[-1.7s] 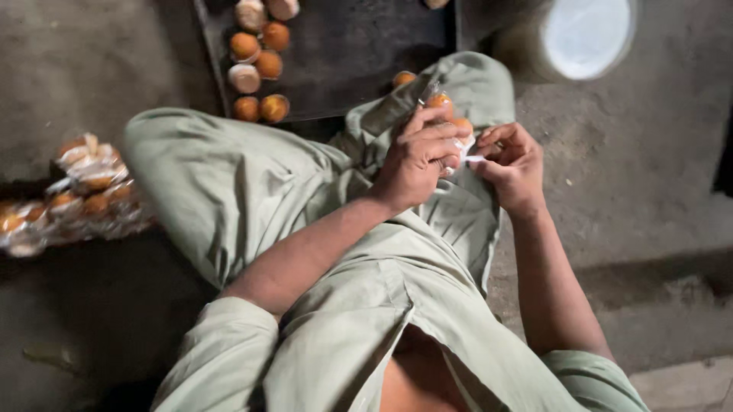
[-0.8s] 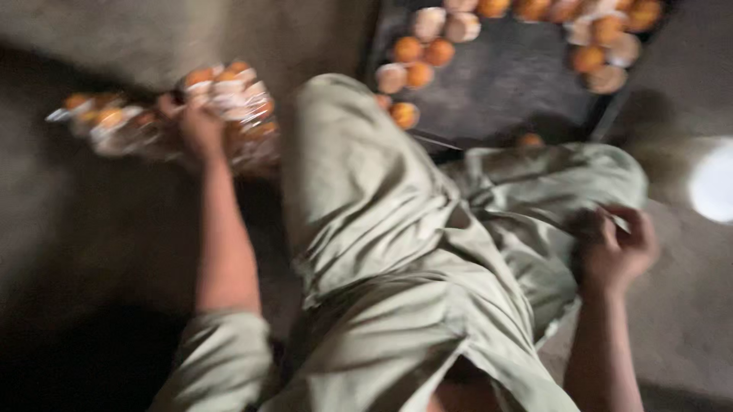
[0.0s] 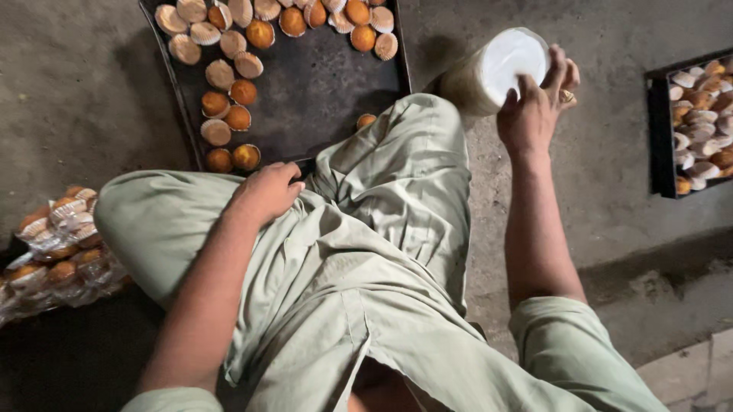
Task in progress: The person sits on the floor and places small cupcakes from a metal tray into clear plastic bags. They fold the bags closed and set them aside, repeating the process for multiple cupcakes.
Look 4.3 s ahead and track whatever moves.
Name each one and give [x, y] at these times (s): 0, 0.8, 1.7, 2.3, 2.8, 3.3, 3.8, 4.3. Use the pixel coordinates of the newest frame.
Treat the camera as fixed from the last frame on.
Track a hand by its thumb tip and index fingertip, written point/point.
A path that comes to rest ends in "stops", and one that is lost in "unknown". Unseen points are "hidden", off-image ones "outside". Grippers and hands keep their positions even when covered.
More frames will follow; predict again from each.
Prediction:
clear plastic bag: hidden [319, 156] [231, 129] [344, 165] [332, 153] [154, 37] [153, 49] [232, 60]
bunch of small cupcakes: [321, 14] [321, 14] [321, 14] [321, 14] [321, 14] [315, 38] [310, 58] [312, 94]
left hand: [300, 185]/[294, 176] [277, 144]/[273, 144] [243, 116]/[232, 117] [328, 175]/[325, 157] [318, 158]/[319, 153] [191, 87]/[172, 65] [224, 97]/[193, 66] [275, 92]/[255, 74]
right hand: [523, 90]/[526, 77] [382, 119]/[377, 142] [335, 143]/[342, 136] [354, 149]/[354, 132] [338, 176]/[324, 151] unknown

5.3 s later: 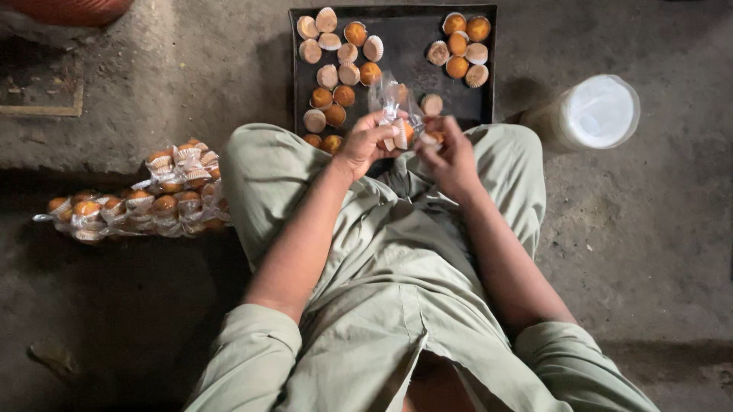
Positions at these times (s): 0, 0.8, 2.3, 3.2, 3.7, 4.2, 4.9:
clear plastic bag: [393, 105] [394, 98] [406, 139] [412, 134] [389, 123] [325, 62] [340, 65]
bunch of small cupcakes: [419, 135] [430, 123] hidden hidden hidden hidden hidden
golden cupcake in paper liner: hidden hidden hidden [395, 94] [395, 94] [395, 94] [453, 84]
pale cupcake in paper liner: [432, 104] [432, 104] [432, 104] [432, 104] [432, 104] [432, 104] [451, 110]
left hand: [395, 128]/[404, 117] [418, 134]/[422, 113] [409, 120]/[416, 121] [402, 134]/[413, 131] [369, 111]/[383, 100] [305, 73]/[309, 40] [320, 74]/[325, 41]
right hand: [422, 145]/[427, 125] [434, 136]/[448, 115] [398, 145]/[389, 137] [382, 147]/[376, 142] [389, 143]/[379, 136] [394, 125]/[400, 114] [435, 98]/[457, 82]

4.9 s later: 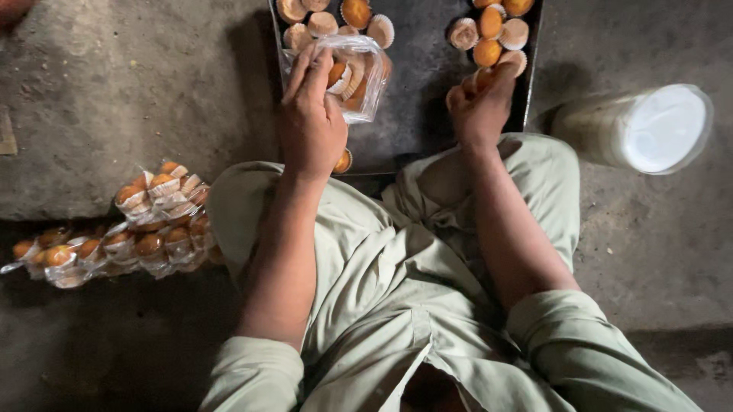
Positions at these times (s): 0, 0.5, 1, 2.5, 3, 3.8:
clear plastic bag: [347, 78] [361, 96] [428, 151] [551, 264] [480, 233] [490, 207]
golden cupcake in paper liner: [484, 80] [468, 85] [435, 162] hidden hidden hidden
pale cupcake in paper liner: [470, 87] [453, 93] hidden hidden hidden hidden
left hand: [321, 90]/[325, 47] [334, 101]/[347, 64] [404, 159]/[431, 131] [554, 263]/[561, 258] [464, 251]/[470, 226] [468, 239]/[474, 235]
right hand: [459, 91]/[487, 72] [446, 88]/[474, 66] [425, 186]/[419, 161] [556, 297]/[554, 290] [503, 266]/[510, 247] [492, 254]/[501, 219]

